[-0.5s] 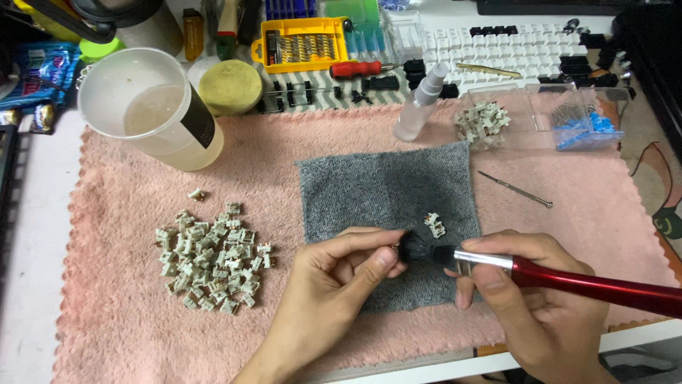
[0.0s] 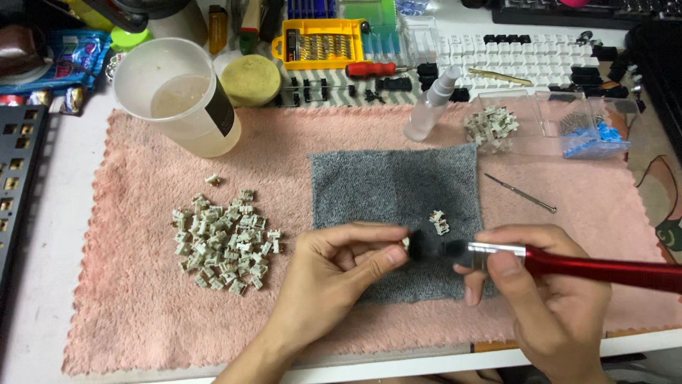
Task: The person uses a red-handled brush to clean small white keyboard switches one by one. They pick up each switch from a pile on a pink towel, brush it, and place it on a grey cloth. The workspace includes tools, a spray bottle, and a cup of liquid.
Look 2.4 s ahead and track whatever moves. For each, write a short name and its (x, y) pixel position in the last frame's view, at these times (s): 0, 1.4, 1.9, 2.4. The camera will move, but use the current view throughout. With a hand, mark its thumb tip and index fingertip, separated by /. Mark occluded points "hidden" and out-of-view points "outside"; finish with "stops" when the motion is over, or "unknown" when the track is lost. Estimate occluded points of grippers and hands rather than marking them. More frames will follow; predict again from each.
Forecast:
red-handled brush: (549, 262) (560, 276) (558, 291) (567, 275)
left hand: (402, 258)/(406, 236) (396, 252)/(395, 204) (402, 264)/(404, 248) (400, 251)/(402, 228)
right hand: (496, 256)/(486, 242) (502, 261)/(492, 243) (493, 279)/(485, 258) (501, 270)/(485, 251)

